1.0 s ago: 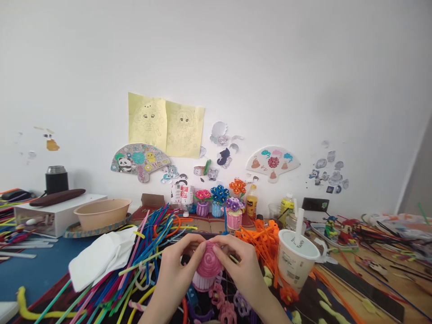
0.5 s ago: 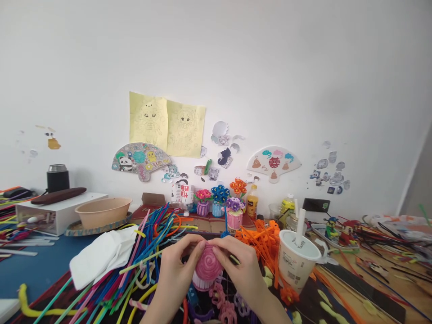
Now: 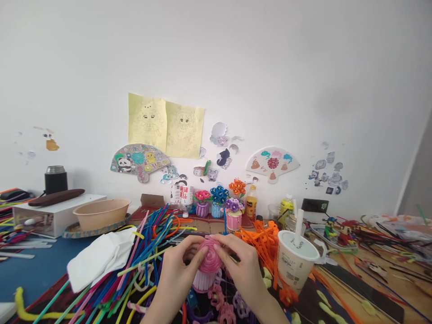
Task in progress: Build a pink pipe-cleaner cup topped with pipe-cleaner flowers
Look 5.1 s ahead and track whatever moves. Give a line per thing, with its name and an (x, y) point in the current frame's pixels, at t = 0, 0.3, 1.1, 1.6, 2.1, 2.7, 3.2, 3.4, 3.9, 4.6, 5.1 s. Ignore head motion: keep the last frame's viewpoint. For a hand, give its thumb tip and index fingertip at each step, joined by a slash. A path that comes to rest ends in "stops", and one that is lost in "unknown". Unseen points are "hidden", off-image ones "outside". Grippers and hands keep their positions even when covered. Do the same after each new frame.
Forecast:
pink pipe-cleaner spiral disc: (209, 257) (207, 257) (197, 247) (202, 254) (203, 252) (212, 257) stops
pink and white pipe-cleaner cup: (204, 279) (204, 279) (210, 256) (212, 259) (213, 261) hidden hidden hidden hidden hidden hidden
left hand: (209, 247)/(209, 246) (208, 247)/(207, 238) (194, 237)/(191, 237) (198, 241)/(198, 240) (197, 239)/(197, 238) (203, 243)/(209, 239) (208, 246)/(211, 236) (209, 245)/(212, 237) (208, 243)/(211, 234) (206, 244)/(213, 238) (205, 243)/(209, 228)
right hand: (215, 248)/(208, 241) (213, 249)/(206, 244) (203, 272)/(206, 237) (204, 267)/(204, 237) (195, 279)/(204, 231) (212, 261)/(210, 231) (215, 260)/(212, 229) (217, 258)/(213, 228) (217, 271)/(211, 227) (222, 250)/(214, 225) (220, 250)/(212, 226)

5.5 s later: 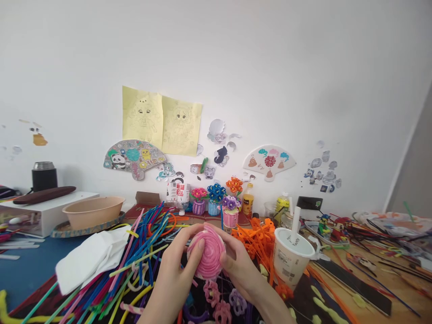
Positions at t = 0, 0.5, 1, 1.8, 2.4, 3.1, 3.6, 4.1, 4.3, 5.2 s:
pink pipe-cleaner spiral disc: (207, 254) (203, 262) (172, 239) (200, 253) (207, 247) (212, 248) (214, 244) (218, 246) (215, 245) (219, 260)
pink and white pipe-cleaner cup: hidden (198, 287) (217, 226) (205, 265) stops
red and yellow handled scissors: hidden hidden (164, 282) (166, 279) (167, 277) (169, 277) (160, 259) (176, 262) (175, 274) (183, 277)
left hand: (204, 243)/(206, 230) (202, 244)/(204, 242) (170, 227)/(168, 223) (196, 241)/(200, 232) (161, 281)/(163, 288) (164, 293)/(160, 301) (178, 264)/(172, 272) (189, 285)/(176, 261) (185, 292)/(173, 280) (185, 302)/(176, 290)
right hand: (221, 258)/(207, 225) (204, 284)/(196, 239) (219, 225)/(220, 212) (210, 239)/(205, 241) (216, 236)/(214, 238) (221, 235)/(218, 236) (223, 235)/(218, 233) (224, 233)/(219, 234) (224, 233)/(219, 234) (215, 245)/(212, 247)

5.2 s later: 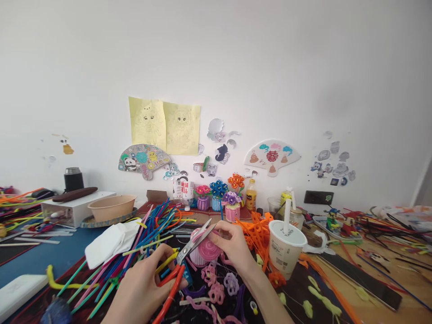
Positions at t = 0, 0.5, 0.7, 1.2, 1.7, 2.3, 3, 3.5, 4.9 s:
pink pipe-cleaner spiral disc: (209, 246) (212, 248) (212, 248) (214, 248) (215, 248) (215, 247) (213, 241) (204, 253) (201, 243)
red and yellow handled scissors: (180, 258) (180, 261) (180, 262) (179, 266) (179, 269) (180, 272) (171, 256) hidden (148, 275)
left hand: (180, 277)/(173, 268) (177, 281)/(172, 272) (177, 281)/(173, 275) (180, 281)/(181, 275) (179, 280)/(176, 292) (178, 281)/(168, 304) (169, 265)/(161, 279) (200, 245)/(201, 248) (203, 235)/(207, 235)
right hand: (206, 233)/(205, 235) (207, 240)/(208, 236) (208, 241)/(211, 231) (210, 242)/(221, 221) (211, 241)/(222, 221) (213, 240)/(222, 222) (213, 235)/(213, 228) (203, 248)/(203, 246) (204, 236)/(202, 232)

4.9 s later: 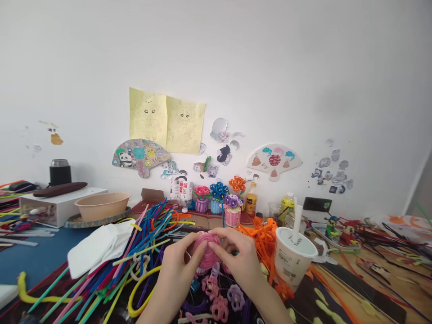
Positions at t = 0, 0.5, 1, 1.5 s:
right hand: (210, 244)/(207, 238) (212, 241)/(208, 239) (210, 245)/(210, 248) (211, 240)/(211, 246)

